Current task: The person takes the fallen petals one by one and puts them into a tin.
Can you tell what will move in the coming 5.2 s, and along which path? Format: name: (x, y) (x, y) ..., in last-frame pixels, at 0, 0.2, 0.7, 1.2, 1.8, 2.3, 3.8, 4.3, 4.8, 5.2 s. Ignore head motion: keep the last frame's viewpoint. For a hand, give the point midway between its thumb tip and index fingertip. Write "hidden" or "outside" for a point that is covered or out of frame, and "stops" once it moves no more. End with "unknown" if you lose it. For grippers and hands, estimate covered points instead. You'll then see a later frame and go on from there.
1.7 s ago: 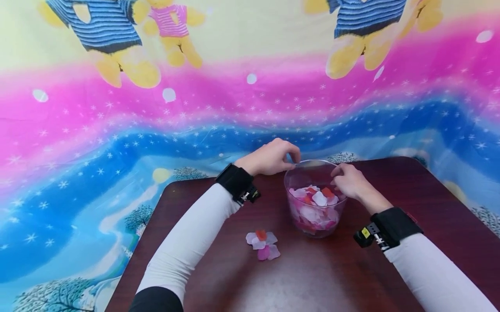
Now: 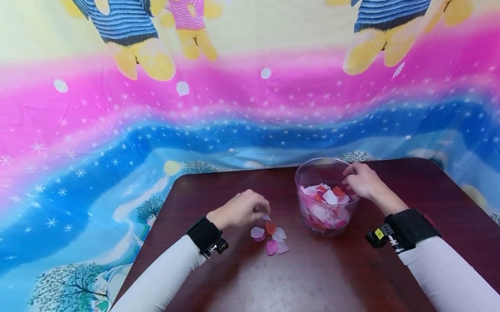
white petal: (266, 217) (269, 203) (313, 175) hidden hidden hidden hidden hidden hidden hidden
white petal: (257, 232) (257, 232) (257, 232) (257, 232) (257, 232) (257, 232) (263, 205) (304, 179) (333, 181) hidden
left hand: (268, 216) (272, 201) (316, 173) (341, 187) (297, 176) (258, 208) (258, 207) (298, 179) (327, 179) (321, 177)

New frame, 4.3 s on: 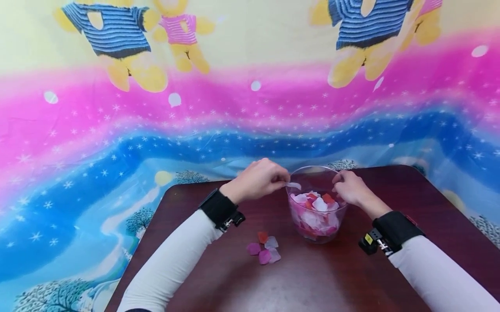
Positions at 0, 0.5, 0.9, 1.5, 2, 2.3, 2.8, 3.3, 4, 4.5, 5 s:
white petal: (294, 185) (322, 187) hidden hidden hidden hidden hidden hidden hidden hidden hidden
magenta petal: (254, 249) (254, 249) (254, 249) (254, 249) (255, 250) (254, 245) (288, 187) (312, 187) hidden hidden hidden
left hand: (288, 185) (316, 186) (310, 184) (257, 235) (256, 249) (256, 242) (286, 188) (312, 184) (291, 179) (257, 205) (264, 235)

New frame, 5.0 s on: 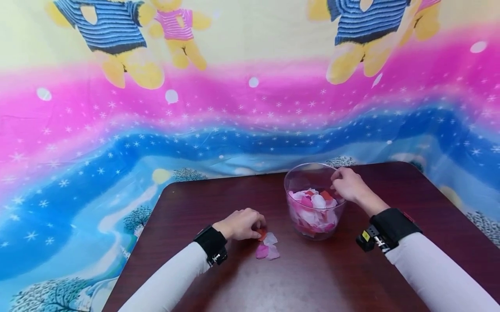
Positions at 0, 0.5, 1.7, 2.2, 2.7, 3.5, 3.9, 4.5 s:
red petal: (262, 235) (256, 224) (316, 183) (311, 197) stops
bright pink petal: (262, 251) (262, 251) (262, 251) (262, 251) (262, 251) (264, 255) (264, 253) (268, 226)
left hand: (263, 233) (258, 223) (319, 183) (292, 178) (260, 222) (266, 253) (267, 252) (269, 226)

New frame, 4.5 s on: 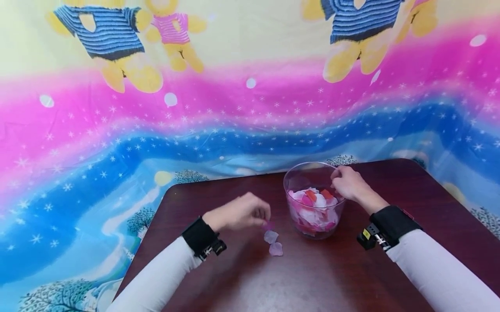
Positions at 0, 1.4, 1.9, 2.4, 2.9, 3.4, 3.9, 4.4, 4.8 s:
white petal: (270, 237) (270, 237) (271, 236) (270, 234) (261, 200) (303, 175) hidden hidden hidden
left hand: (268, 225) (274, 192) (272, 234) (271, 237) (266, 202) (306, 176) (314, 165) (279, 196) (275, 238)

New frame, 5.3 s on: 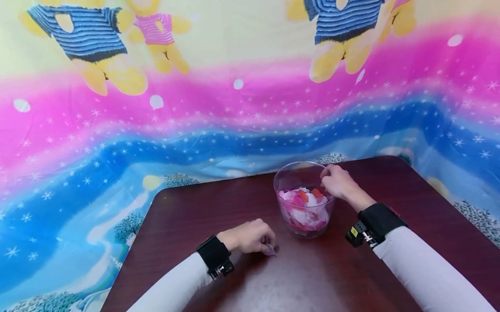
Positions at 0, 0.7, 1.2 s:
pale pink petal: (270, 250) (299, 175) hidden
left hand: (275, 251) (300, 177) (308, 183)

